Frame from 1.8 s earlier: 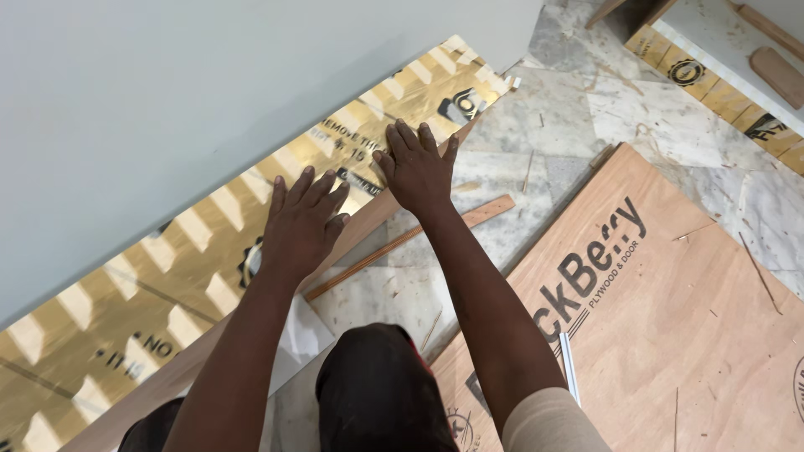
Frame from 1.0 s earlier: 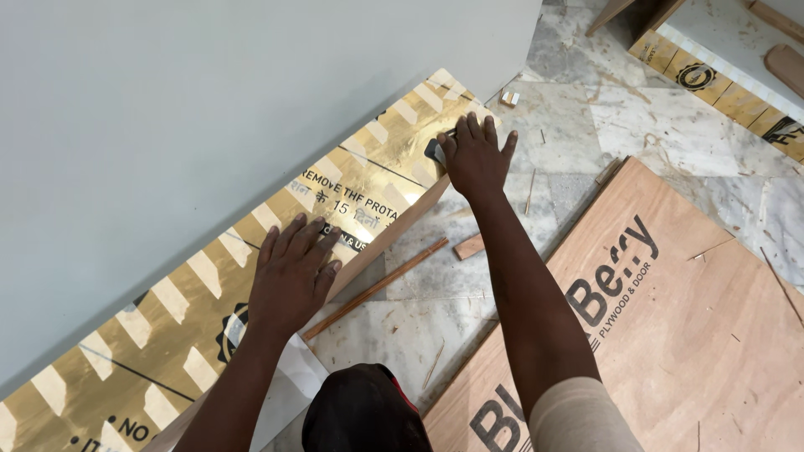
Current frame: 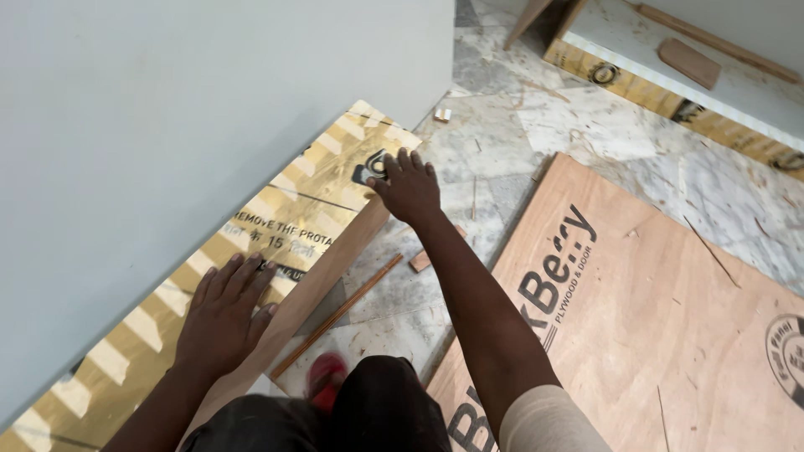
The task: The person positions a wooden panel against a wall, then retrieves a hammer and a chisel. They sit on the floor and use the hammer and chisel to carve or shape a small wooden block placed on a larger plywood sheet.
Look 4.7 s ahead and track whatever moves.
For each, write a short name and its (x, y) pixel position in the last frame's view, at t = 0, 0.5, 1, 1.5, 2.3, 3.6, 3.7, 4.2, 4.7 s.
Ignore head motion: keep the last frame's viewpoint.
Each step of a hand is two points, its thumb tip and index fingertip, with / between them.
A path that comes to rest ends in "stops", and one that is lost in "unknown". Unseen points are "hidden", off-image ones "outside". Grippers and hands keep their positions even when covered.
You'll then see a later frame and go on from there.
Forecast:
wooden panel with gold film and tape strips: (239, 282) (271, 250) (316, 233) (338, 262) (313, 288) (241, 277) (236, 280) (286, 255) (269, 270)
left hand: (274, 305)/(270, 266) (344, 232)/(345, 189) (399, 194)/(405, 156) (398, 243)/(403, 201) (373, 276)/(376, 234) (313, 135)/(301, 117) (293, 133)/(278, 136) (326, 141)/(310, 163) (334, 156)/(326, 168)
right hand: (370, 182)/(388, 155) (385, 180)/(403, 150) (390, 194)/(408, 164) (392, 246)/(414, 211) (421, 216)/(423, 208) (345, 169)/(342, 175) (336, 173)/(334, 181) (361, 180)/(365, 191) (379, 188)/(382, 194)

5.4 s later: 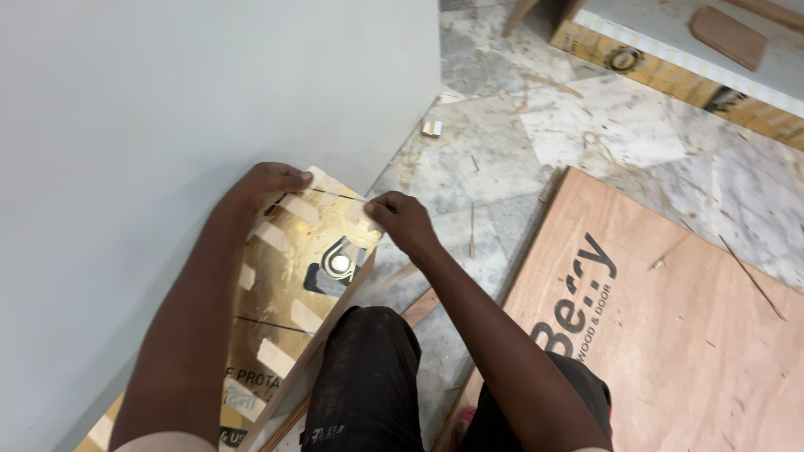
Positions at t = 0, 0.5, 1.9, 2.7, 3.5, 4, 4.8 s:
wooden panel with gold film and tape strips: (276, 314) (267, 305) (199, 356) (337, 246) outside stops
left hand: (314, 180)/(308, 186) (272, 208)/(261, 220) (240, 255)/(220, 225) (317, 345)/(295, 307) (263, 379)/(302, 361) unknown
right hand: (367, 207)/(373, 209) (363, 198)/(371, 201) (282, 260)/(282, 217) (314, 264)/(308, 219) outside/(395, 402) outside/(616, 443) unknown

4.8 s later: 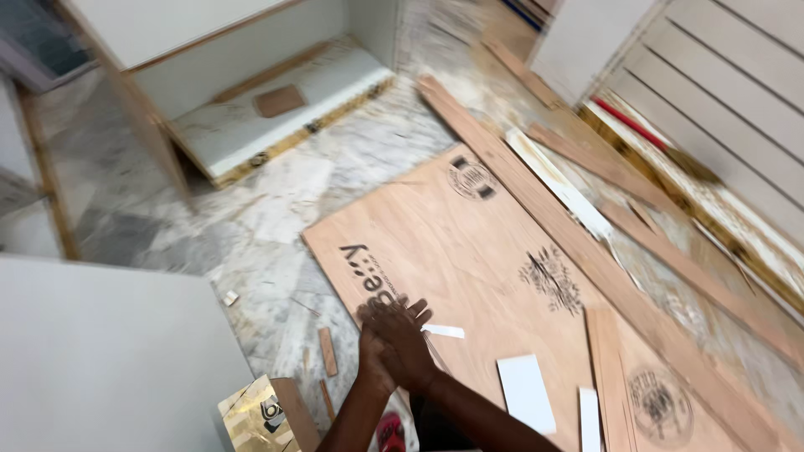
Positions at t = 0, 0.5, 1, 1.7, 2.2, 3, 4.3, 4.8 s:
left hand: (362, 310)/(398, 297) (436, 309)/(456, 294) outside outside outside unknown
right hand: (370, 340)/(363, 303) (467, 319)/(450, 318) outside/(581, 445) outside outside unknown

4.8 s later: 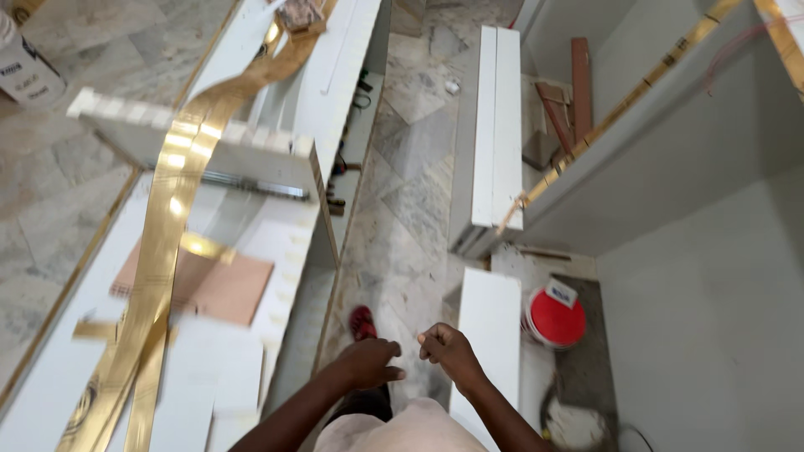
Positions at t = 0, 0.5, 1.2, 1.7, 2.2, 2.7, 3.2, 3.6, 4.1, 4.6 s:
wooden-handled ball-peen hammer: hidden (338, 176) (338, 176) (338, 176) (265, 227) (295, 220) (336, 253) (349, 266) stops
left hand: (400, 377)/(395, 356) (427, 299)/(421, 294) (273, 275)/(265, 275) (241, 284)/(221, 278) (197, 323)/(191, 324) (206, 335)/(207, 339) (276, 360)/(279, 371) (309, 309)/(319, 315) (316, 291)/(321, 295) (318, 285)/(322, 293)
right hand: (422, 336)/(427, 345) (419, 268)/(420, 270) (310, 268)/(305, 266) (278, 329)/(275, 331) (265, 366)/(261, 368) (261, 356)/(257, 361) (301, 320)/(304, 321) (323, 328)/(319, 336) (318, 324)/(314, 331) (313, 324)/(311, 329)

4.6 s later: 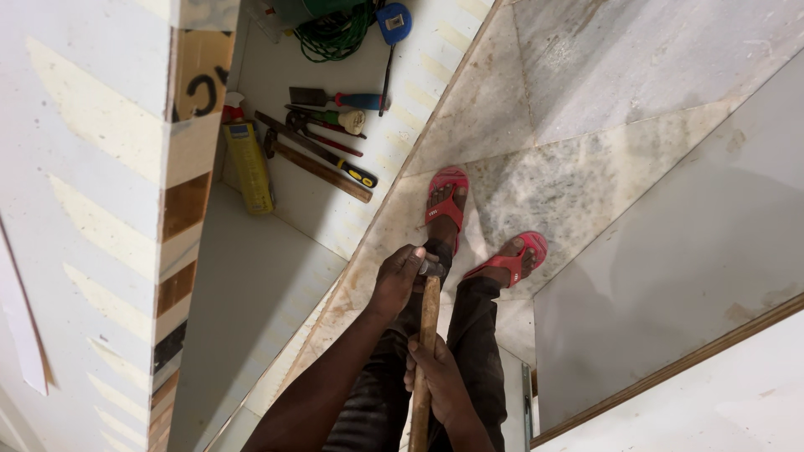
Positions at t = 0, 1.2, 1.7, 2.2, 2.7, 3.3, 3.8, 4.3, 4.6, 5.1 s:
wooden-handled ball-peen hammer: (427, 342) (379, 380) (382, 417) (803, 288) outside outside outside outside outside outside
green chisel with cream taped end: (335, 119) (247, 221) (241, 420) outside hidden hidden hidden hidden hidden hidden
left hand: (420, 250)/(432, 262) (289, 233)/(273, 205) (322, 320)/(319, 297) (657, 352)/(633, 320) outside (537, 444)/(490, 422) outside outside outside outside
right hand: (411, 340)/(411, 344) (374, 421)/(382, 409) (377, 414)/(386, 397) (646, 287)/(647, 270) outside/(793, 97) outside/(428, 368) outside outside outside outside

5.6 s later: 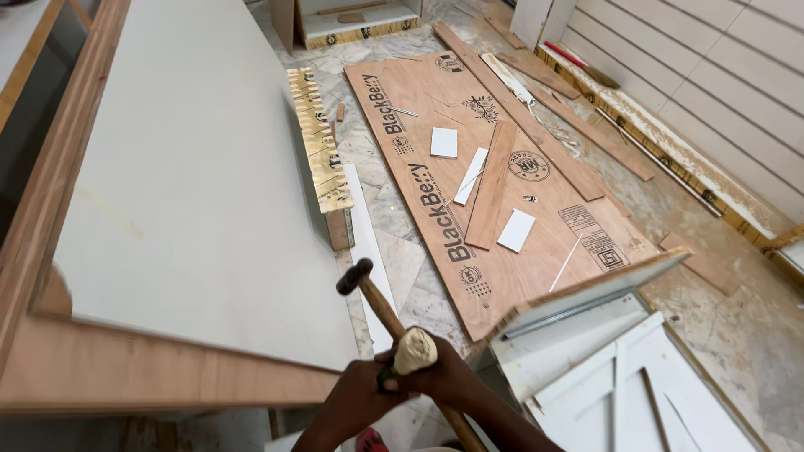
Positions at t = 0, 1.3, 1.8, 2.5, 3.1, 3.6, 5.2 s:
wooden-handled ball-peen hammer: (396, 333) (474, 147) (512, 166) (553, 199) (572, 225) (581, 211) (616, 197)
green chisel with cream taped end: (404, 360) (472, 153) (506, 170) (551, 196) (561, 228) (572, 216) hidden
small white rectangular laminate piece: (515, 230) (515, 230) (515, 230) (515, 230) (484, 240) (514, 226) hidden
left hand: (412, 391)/(407, 375) (395, 225)/(394, 227) (413, 213)/(413, 215) (484, 210)/(491, 212) (484, 248)/(492, 252) (498, 228)/(523, 229) unknown
right hand: (391, 383)/(393, 352) (461, 156)/(466, 152) (495, 168)/(501, 171) (542, 192)/(546, 196) (552, 225)/(560, 227) (562, 214)/(571, 216) (608, 162)/(610, 161)

